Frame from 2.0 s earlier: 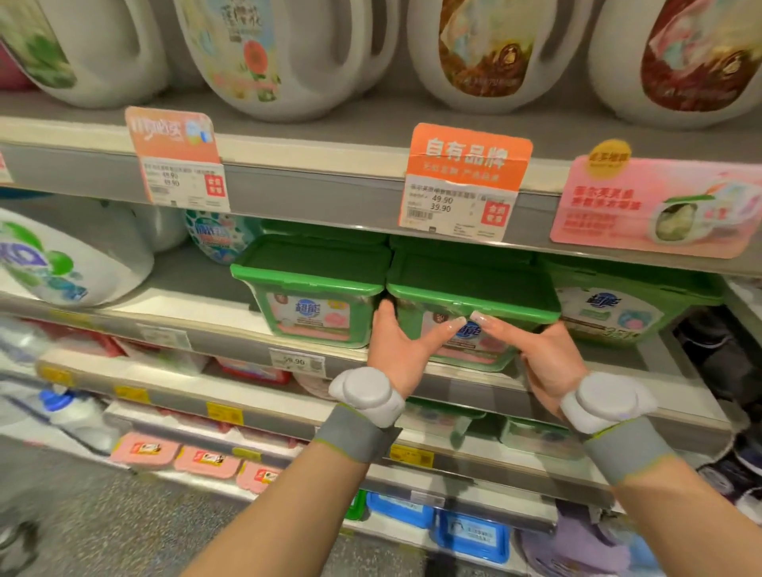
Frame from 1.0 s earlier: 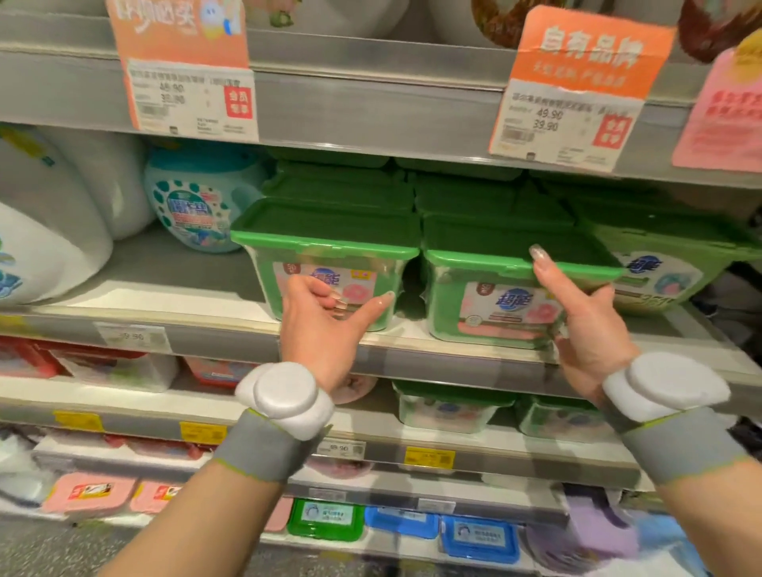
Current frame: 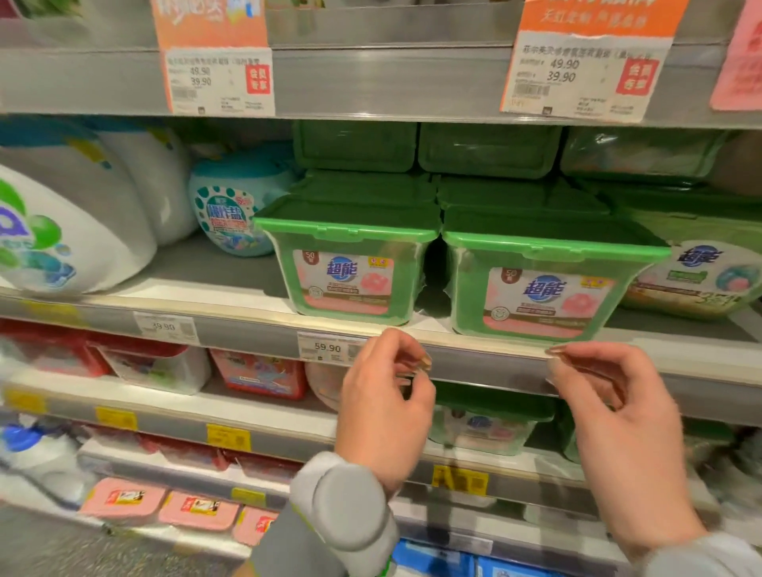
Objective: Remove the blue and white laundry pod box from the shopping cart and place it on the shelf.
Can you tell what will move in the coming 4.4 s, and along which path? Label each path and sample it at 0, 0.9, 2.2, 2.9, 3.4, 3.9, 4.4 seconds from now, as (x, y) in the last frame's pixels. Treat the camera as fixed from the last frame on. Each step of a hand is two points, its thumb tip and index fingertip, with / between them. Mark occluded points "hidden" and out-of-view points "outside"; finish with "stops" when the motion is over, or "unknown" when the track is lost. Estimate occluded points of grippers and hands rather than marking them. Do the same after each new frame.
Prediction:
left hand: (421, 369)/(429, 358) outside unknown
right hand: (557, 358)/(566, 342) outside unknown

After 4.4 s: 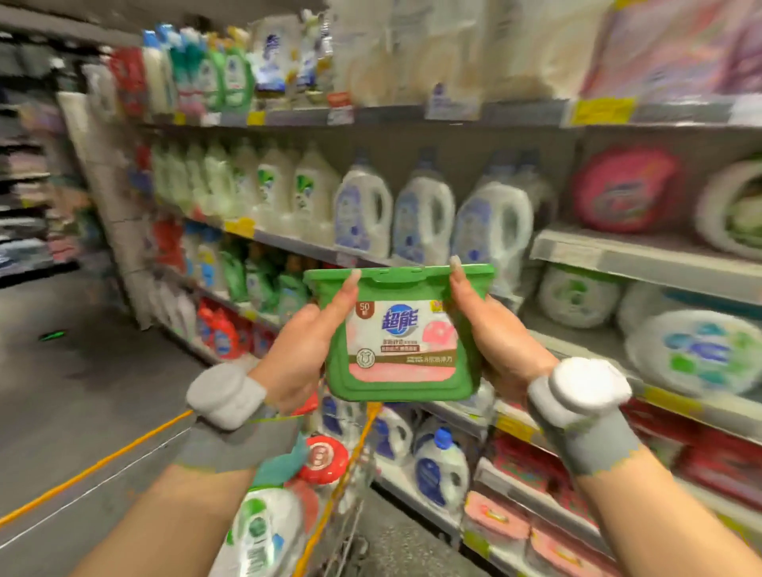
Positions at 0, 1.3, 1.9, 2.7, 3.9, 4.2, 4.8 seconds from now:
green laundry pod box with pink label: (401, 334) hidden outside outside outside outside outside
left hand: (351, 284)/(377, 305) outside outside outside outside outside outside

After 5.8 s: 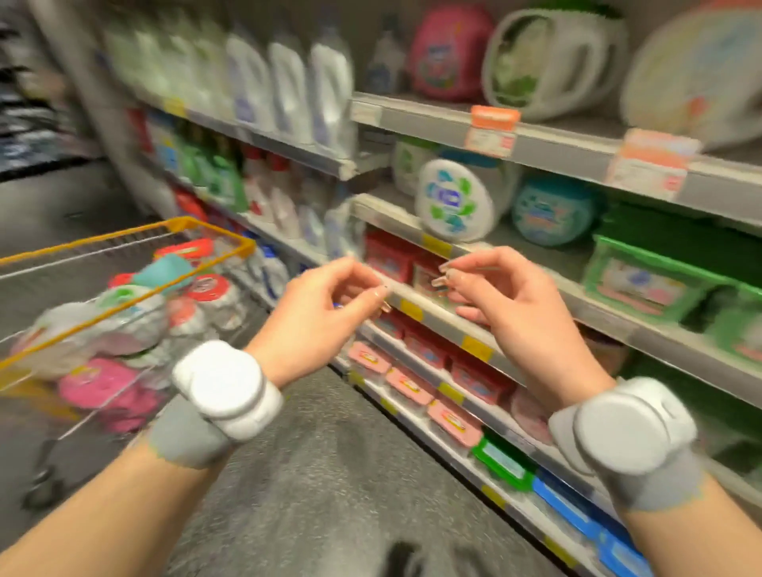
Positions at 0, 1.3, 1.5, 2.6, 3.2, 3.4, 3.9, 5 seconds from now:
teal round laundry pod tub: (163, 274) (163, 274) (163, 274) (167, 260) (149, 169) (162, 132) (254, 112) (466, 216)
left hand: (403, 290)/(395, 294) (99, 223)/(97, 224) (111, 228)/(106, 229) (157, 250)/(153, 259) (135, 164)/(145, 170) (148, 133)/(162, 126) (208, 92)/(257, 93) (450, 196)/(478, 175)
right hand: (463, 276)/(464, 273) (166, 219)/(164, 219) (163, 227)/(161, 224) (169, 247)/(178, 260) (162, 170)/(179, 182) (180, 114)/(190, 138) (294, 113)/(293, 115) (506, 220)/(506, 199)

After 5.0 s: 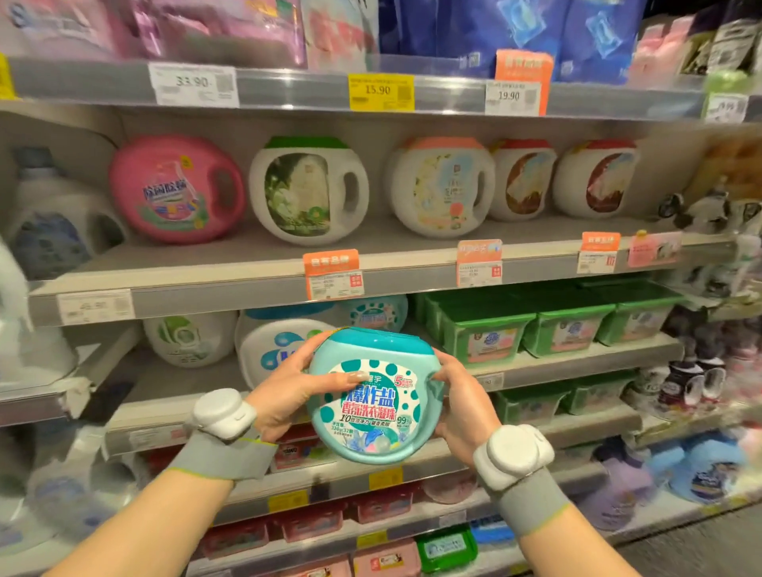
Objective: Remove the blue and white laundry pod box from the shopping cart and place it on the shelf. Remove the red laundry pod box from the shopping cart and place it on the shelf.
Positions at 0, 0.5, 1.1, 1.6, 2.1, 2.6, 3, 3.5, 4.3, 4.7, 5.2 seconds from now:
teal round laundry pod tub: (375, 395) (416, 359) (407, 341) (400, 341) (398, 341) (388, 340) stops
left hand: (356, 389)/(350, 338) (412, 355)/(381, 331) (420, 349)/(375, 335) (404, 349)/(365, 346) (404, 350)/(360, 336) (363, 360)/(357, 342) (159, 508)/(152, 497) unknown
right hand: (426, 376)/(410, 353) (429, 353)/(435, 328) (405, 346)/(421, 330) (400, 347)/(422, 323) (398, 351)/(417, 326) (403, 354)/(402, 344) (227, 452)/(224, 439) unknown

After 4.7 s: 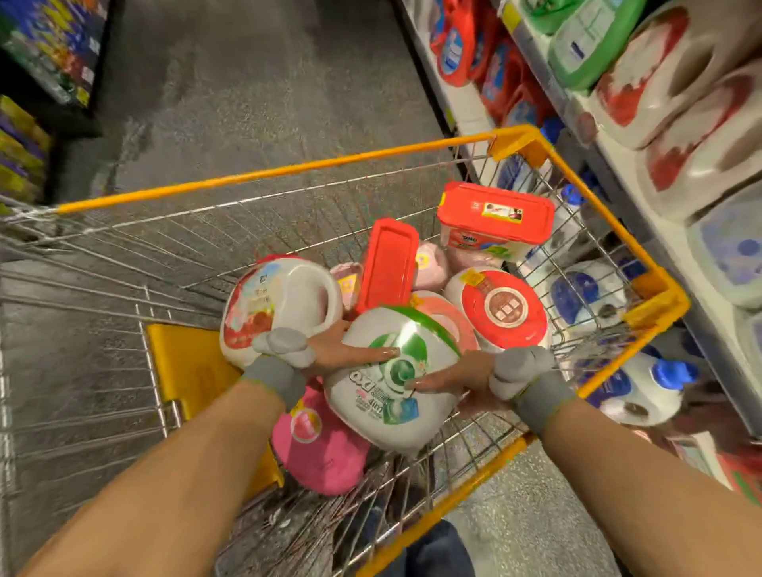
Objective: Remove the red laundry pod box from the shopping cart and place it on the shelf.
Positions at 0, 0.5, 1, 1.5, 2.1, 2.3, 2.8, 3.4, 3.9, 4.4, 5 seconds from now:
white Oxi pod tub with green lid: (393, 377) (410, 301) hidden hidden hidden hidden hidden hidden hidden hidden hidden
left hand: (403, 355)/(382, 347) (404, 281)/(369, 269) outside unknown
right hand: (397, 391)/(414, 391) (427, 281)/(453, 263) outside unknown

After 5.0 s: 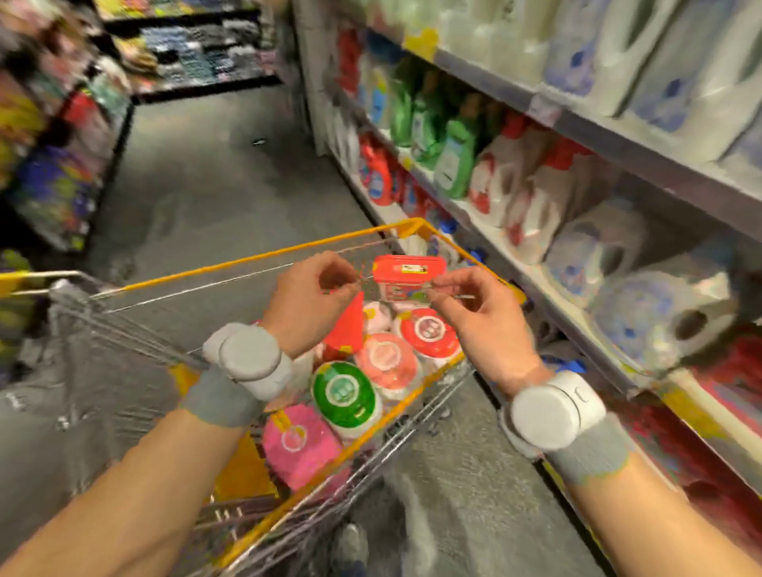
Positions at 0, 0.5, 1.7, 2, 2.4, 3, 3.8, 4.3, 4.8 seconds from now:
red OMO laundry pod box: (346, 324) (346, 324) (360, 305) (342, 269) (376, 219) (724, 197) hidden hidden outside
left hand: (361, 289)/(366, 282) (305, 290)/(302, 287) (353, 325)/(337, 284) (343, 275)/(327, 255) (353, 198)/(363, 204) (670, 110)/(616, 169) unknown
right hand: (435, 295)/(440, 287) (351, 297)/(352, 293) (352, 281)/(354, 292) (385, 246)/(383, 270) (392, 189)/(382, 214) outside/(729, 165) unknown

